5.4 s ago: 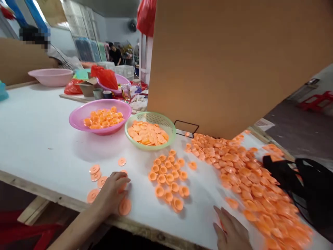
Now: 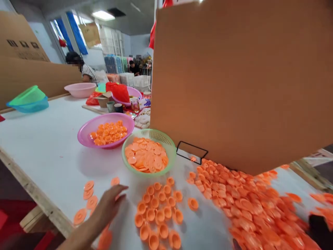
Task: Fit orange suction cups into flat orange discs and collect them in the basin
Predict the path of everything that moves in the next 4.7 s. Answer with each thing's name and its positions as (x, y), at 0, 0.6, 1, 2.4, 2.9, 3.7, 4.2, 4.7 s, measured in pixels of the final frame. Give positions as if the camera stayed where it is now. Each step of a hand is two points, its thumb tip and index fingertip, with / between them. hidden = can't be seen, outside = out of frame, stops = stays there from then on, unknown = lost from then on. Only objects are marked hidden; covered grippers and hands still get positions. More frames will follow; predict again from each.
flat orange disc: (115, 182) (128, 201) (124, 211) hidden hidden hidden hidden hidden
flat orange disc: hidden hidden hidden hidden hidden (104, 224) (104, 224) (110, 220)
left hand: (125, 195)/(128, 190) (126, 201)/(129, 197) (123, 215)/(128, 208) (128, 199)/(131, 195) (118, 208)/(124, 199) (115, 201)/(115, 206) (115, 204)/(112, 208) (138, 209)/(141, 205)

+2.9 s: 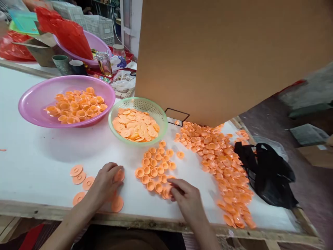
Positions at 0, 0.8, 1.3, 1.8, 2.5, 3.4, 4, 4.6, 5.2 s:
flat orange disc: (117, 203) (117, 203) (117, 203) (117, 203) (117, 203) (117, 203) (117, 203) (117, 203) (126, 199)
flat orange disc: hidden (111, 194) (111, 194) (116, 189) (122, 183) (124, 188) (125, 185) hidden hidden
orange suction cup: hidden hidden hidden hidden (191, 177) (127, 194) (126, 186) hidden hidden
left hand: (119, 178)/(123, 169) (116, 174)/(117, 178) (117, 176)/(113, 180) (142, 173)/(143, 168) (118, 183)/(121, 182) (121, 190)/(126, 186) (123, 185)/(121, 189) (130, 174)/(131, 178) (122, 199)/(128, 196)
right hand: (172, 188)/(166, 186) (121, 173)/(120, 172) (117, 175)/(118, 174) (210, 186)/(213, 179) (195, 176)/(197, 172) (129, 191)/(128, 196) (129, 188)/(127, 192) (199, 171)/(196, 166) (199, 192)/(197, 187)

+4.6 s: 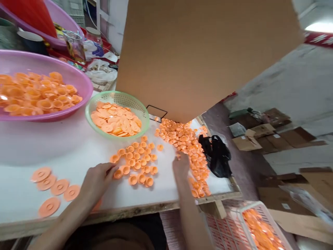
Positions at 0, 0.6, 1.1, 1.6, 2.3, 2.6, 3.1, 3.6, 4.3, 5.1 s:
flat orange disc: (72, 192) (72, 192) (72, 192) (72, 192) (72, 192) (72, 192) (72, 192) (90, 196) (108, 200) (103, 193)
flat orange disc: (97, 205) (108, 196) (110, 198) (112, 192) (110, 200) (115, 198) (123, 200) (182, 188) hidden hidden
orange suction cup: hidden (174, 178) (117, 198) (113, 192) (110, 200) (114, 198) (122, 201) (182, 188) hidden hidden
orange suction cup: hidden hidden hidden hidden hidden hidden hidden hidden (120, 203) (109, 194)
left hand: (113, 170)/(113, 175) (104, 197)/(109, 194) (105, 198)/(110, 198) (107, 196)/(107, 201) (110, 196)/(110, 197) (110, 201)/(112, 203) (117, 206)/(120, 199) (106, 165)/(105, 162) (101, 202)/(107, 200) (104, 196)/(103, 202)
right hand: (174, 159)/(172, 155) (174, 177)/(173, 173) (120, 194)/(118, 198) (118, 195)/(117, 199) (150, 188)/(145, 186) (131, 207)/(133, 189) (119, 207)/(112, 201) (180, 187)/(179, 182) (121, 200)/(117, 196) (114, 197)/(112, 200)

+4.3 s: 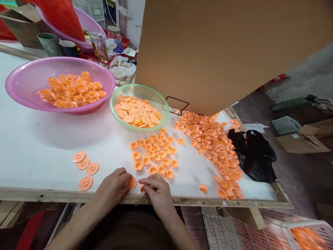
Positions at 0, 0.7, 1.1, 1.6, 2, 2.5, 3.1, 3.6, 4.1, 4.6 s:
flat orange disc: (83, 163) (83, 163) (83, 163) (83, 163) (83, 163) (83, 163) (83, 163) (83, 163) (108, 167) (128, 170)
flat orange disc: (93, 168) (93, 168) (93, 168) (98, 169) (124, 182) (127, 182) (125, 177) hidden hidden hidden
flat orange disc: (132, 183) (132, 179) (130, 180) (194, 184) hidden hidden hidden hidden hidden hidden
orange suction cup: (143, 188) (132, 179) (130, 180) (194, 184) hidden hidden hidden hidden hidden hidden
orange suction cup: (203, 188) (203, 188) (203, 188) (167, 189) (129, 191) (126, 182) (125, 176) hidden hidden hidden
left hand: (125, 185)/(131, 184) (128, 180)/(127, 185) (130, 180)/(128, 186) (97, 171)/(99, 169) (122, 183)/(125, 181) (123, 182)/(128, 183) (125, 179)/(121, 185) (135, 169)/(135, 172) unknown
right hand: (143, 185)/(140, 182) (136, 182)/(135, 184) (134, 181)/(130, 183) (192, 182)/(192, 178) (134, 189)/(127, 184) (131, 179)/(129, 183) (130, 180)/(128, 185) (195, 140)/(191, 136) (192, 141)/(191, 139) (156, 162)/(154, 162)

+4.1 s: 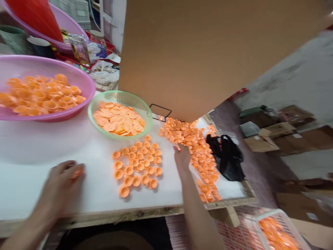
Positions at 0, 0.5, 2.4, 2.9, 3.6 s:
flat orange disc: (83, 183) (108, 183) (101, 194) (99, 187) (99, 189)
orange suction cup: hidden hidden (198, 183) (181, 176) (179, 177)
right hand: (174, 148)/(174, 146) (138, 172)/(136, 173) (202, 182)/(197, 177) (182, 175)/(180, 172) (179, 175)/(179, 173)

